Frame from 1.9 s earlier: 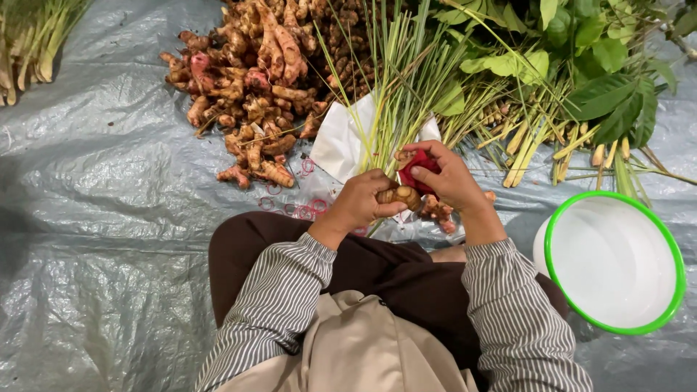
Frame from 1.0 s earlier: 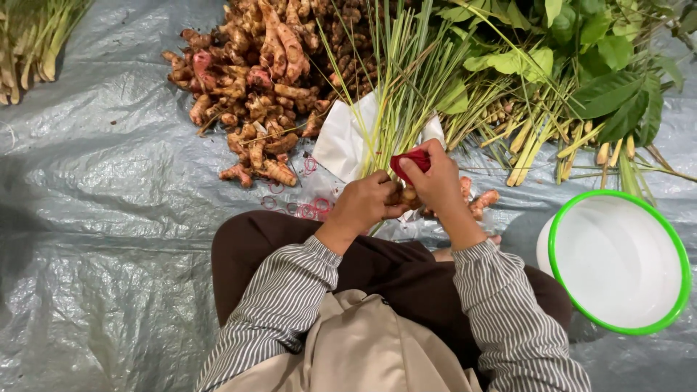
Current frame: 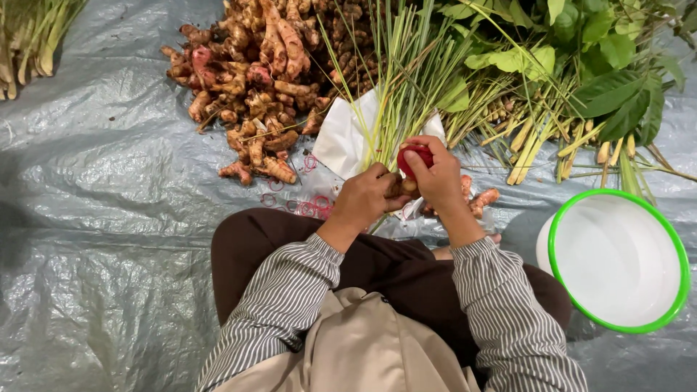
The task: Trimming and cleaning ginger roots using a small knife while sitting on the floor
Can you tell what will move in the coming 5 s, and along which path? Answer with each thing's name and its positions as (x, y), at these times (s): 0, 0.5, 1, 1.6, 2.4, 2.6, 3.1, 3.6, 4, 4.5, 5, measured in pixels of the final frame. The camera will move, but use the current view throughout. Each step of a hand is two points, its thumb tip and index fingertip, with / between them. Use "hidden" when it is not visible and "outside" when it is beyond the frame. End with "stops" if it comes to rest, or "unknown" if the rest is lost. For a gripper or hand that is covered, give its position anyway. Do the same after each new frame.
red cloth: (415, 159) (438, 158) (393, 166) (390, 168) (398, 172) (396, 171) (409, 183) (402, 173) (412, 187) (430, 166) (394, 171)
long knobby ginger root: (406, 186) (385, 151) (384, 142) (380, 143) (379, 148) (381, 143) (397, 155) (385, 149) (399, 158) (386, 152) (392, 158)
left hand: (411, 202)/(395, 187) (394, 174)/(377, 161) (391, 186)/(384, 160) (383, 175)/(379, 156) (388, 183)/(384, 160) (387, 184)/(384, 160) (392, 183)/(392, 162) (393, 183)/(387, 159) (394, 183)/(394, 164) (387, 165)/(380, 158) (391, 168)/(400, 172)
right hand: (406, 152)/(409, 139) (468, 131)/(438, 126) (389, 162)/(405, 151) (376, 171)/(392, 140) (396, 152)/(395, 148) (386, 165)/(396, 150) (417, 148)/(410, 159) (401, 150)/(401, 155) (415, 151)/(406, 166) (457, 133)/(420, 143) (386, 170)/(393, 135)

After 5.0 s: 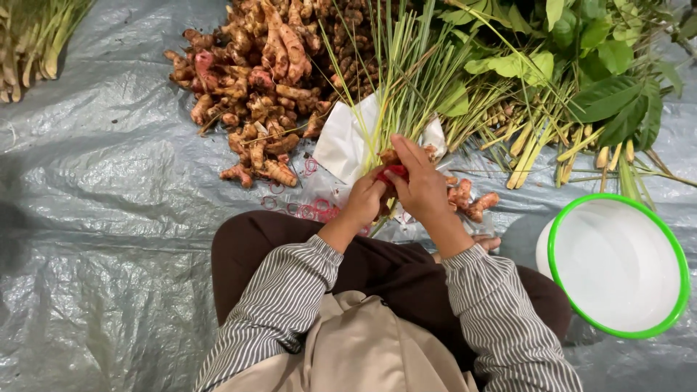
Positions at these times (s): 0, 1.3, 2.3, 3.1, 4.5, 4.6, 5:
red cloth: (393, 173) (417, 154) (427, 171) (423, 165) (416, 162) (420, 163) (427, 167)
long knobby ginger root: (391, 160) (394, 166) (408, 177) (393, 168) (393, 178) (395, 180) (401, 171)
left hand: (390, 170)/(399, 174) (396, 176)/(393, 155) (408, 190)/(402, 164) (393, 174)/(396, 169) (394, 175)/(387, 157) (396, 175)/(391, 157) (402, 183)/(398, 152)
right hand: (385, 172)/(392, 137) (409, 146)/(417, 136) (432, 146)/(428, 149) (432, 140)/(428, 148) (422, 143)/(422, 145) (431, 141)/(427, 146) (433, 142)/(428, 152)

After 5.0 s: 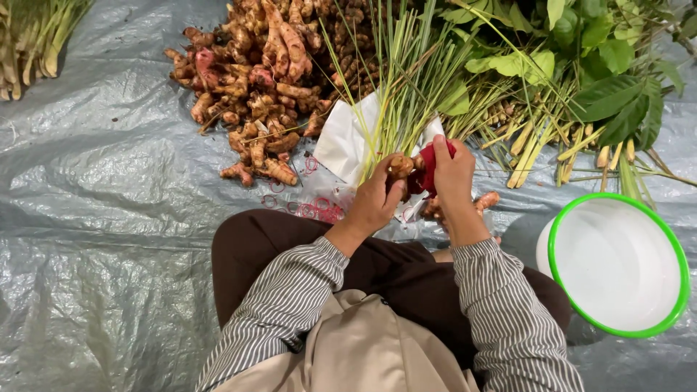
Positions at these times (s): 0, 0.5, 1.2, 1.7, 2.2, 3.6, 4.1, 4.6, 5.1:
red cloth: (428, 166) (426, 168) (392, 179) (412, 169) (420, 158) (452, 161) (444, 171) (449, 168) (510, 188)
long knobby ginger root: (402, 170) (400, 168) (374, 141) (382, 167) (374, 161) (397, 168) (400, 171) (404, 165) (476, 183)
left hand: (403, 182)/(400, 151) (400, 179)/(396, 151) (368, 161)/(364, 142) (365, 148)/(371, 157) (377, 155)/(379, 146) (390, 176)/(395, 160) (391, 178)/(393, 161) (401, 173)/(397, 141) (395, 179)/(391, 157)
right hand: (434, 141)/(430, 151) (434, 136)/(425, 151) (383, 170)/(389, 145) (403, 177)/(401, 165) (416, 151)/(420, 126) (480, 131)/(459, 127) (443, 141)/(430, 145) (437, 149)/(440, 143) (499, 171)/(502, 169)

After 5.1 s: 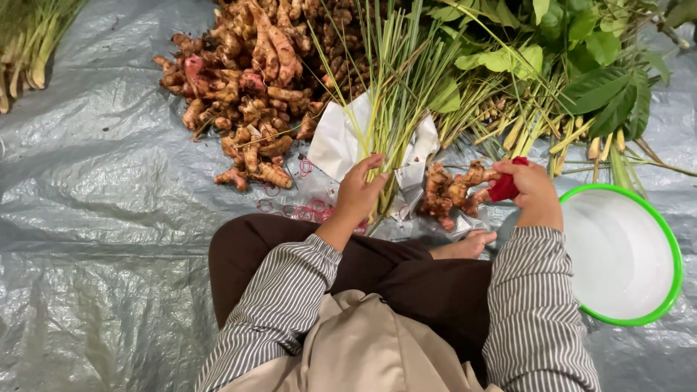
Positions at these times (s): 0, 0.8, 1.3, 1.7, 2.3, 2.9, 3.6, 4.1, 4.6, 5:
red cloth: (504, 184) (501, 194) (494, 207) (497, 204) (506, 162) (509, 156) (501, 142) (394, 153) (380, 161) (394, 158)
long knobby ginger root: (470, 180) (461, 179) (461, 194) stops
short thick ginger root: (273, 174) (273, 174) (273, 174) (273, 174) (275, 175) (270, 161) (310, 113) (361, 165) (370, 172) (381, 177)
left hand: (389, 179)/(385, 157) (366, 170)/(365, 151) (366, 170)/(368, 154) (368, 200)/(374, 182) (272, 175)/(275, 162) (273, 174)/(257, 157) (303, 112)/(304, 112) (345, 148)/(372, 161) (366, 164)/(383, 172) (376, 169)/(389, 175)
right hand: (492, 167)/(496, 165) (488, 181)/(498, 178) (471, 200)/(477, 200) (477, 189)/(480, 188) (499, 138)/(517, 136) (504, 135)/(517, 130) (538, 122)/(499, 124) (403, 154)/(399, 133) (370, 166)/(381, 147) (386, 157)/(394, 160)

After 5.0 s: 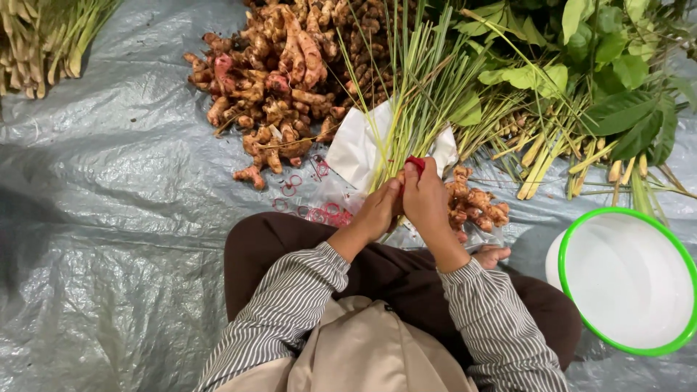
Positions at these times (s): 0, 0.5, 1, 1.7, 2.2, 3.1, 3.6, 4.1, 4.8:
red cloth: (414, 167) (436, 168) (406, 177) (419, 181) (405, 188) (406, 187) (413, 175) (395, 178) (405, 180)
short thick ginger root: (400, 185) (415, 198) (395, 196) (408, 208) (387, 193) (394, 183) (395, 185) (382, 158) (380, 171)
left hand: (397, 177)/(408, 184) (413, 189)/(425, 198) (386, 173)/(398, 203) (406, 181)/(406, 219) (383, 165)/(403, 169) (387, 190)/(400, 172) (401, 166)/(418, 181) (379, 162)/(391, 162) (372, 156)/(378, 160)
right hand: (406, 166)/(413, 169) (442, 149)/(425, 151) (399, 167)/(393, 156) (406, 166)/(400, 162) (399, 173)/(393, 165) (420, 158)/(393, 169) (419, 158)/(406, 162) (389, 170)/(394, 161) (410, 159)/(401, 161)

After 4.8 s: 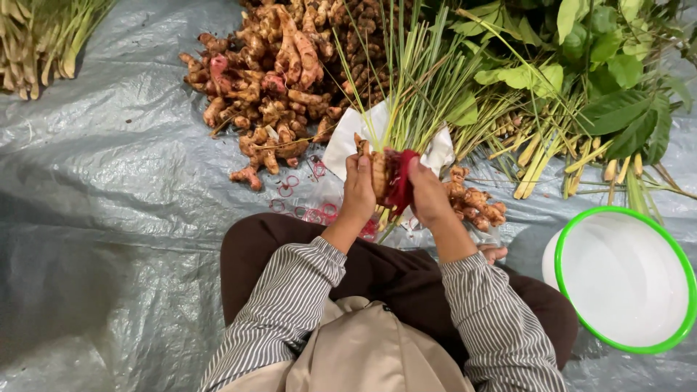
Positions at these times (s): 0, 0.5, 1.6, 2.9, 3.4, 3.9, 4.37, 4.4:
red cloth: (402, 180) (401, 180) (403, 178) (401, 180) (416, 177) (454, 169) (424, 173) (421, 173)
short thick ginger root: (377, 171) (384, 173) (386, 157) (389, 162) (398, 172) (438, 161) (407, 158) (404, 159)
left hand: (369, 156)/(375, 160) (377, 162)/(382, 163) (385, 165)/(381, 141) (375, 158)/(372, 161) (376, 163)/(377, 165) (417, 236)/(411, 231) (392, 168)/(385, 158) (390, 165)/(382, 154)
right hand: (408, 159)/(398, 160) (403, 166)/(400, 171) (386, 177)/(398, 162) (383, 177)/(399, 163) (406, 170)/(411, 157) (450, 158)/(446, 147) (401, 175)/(416, 155) (396, 177)/(410, 157)

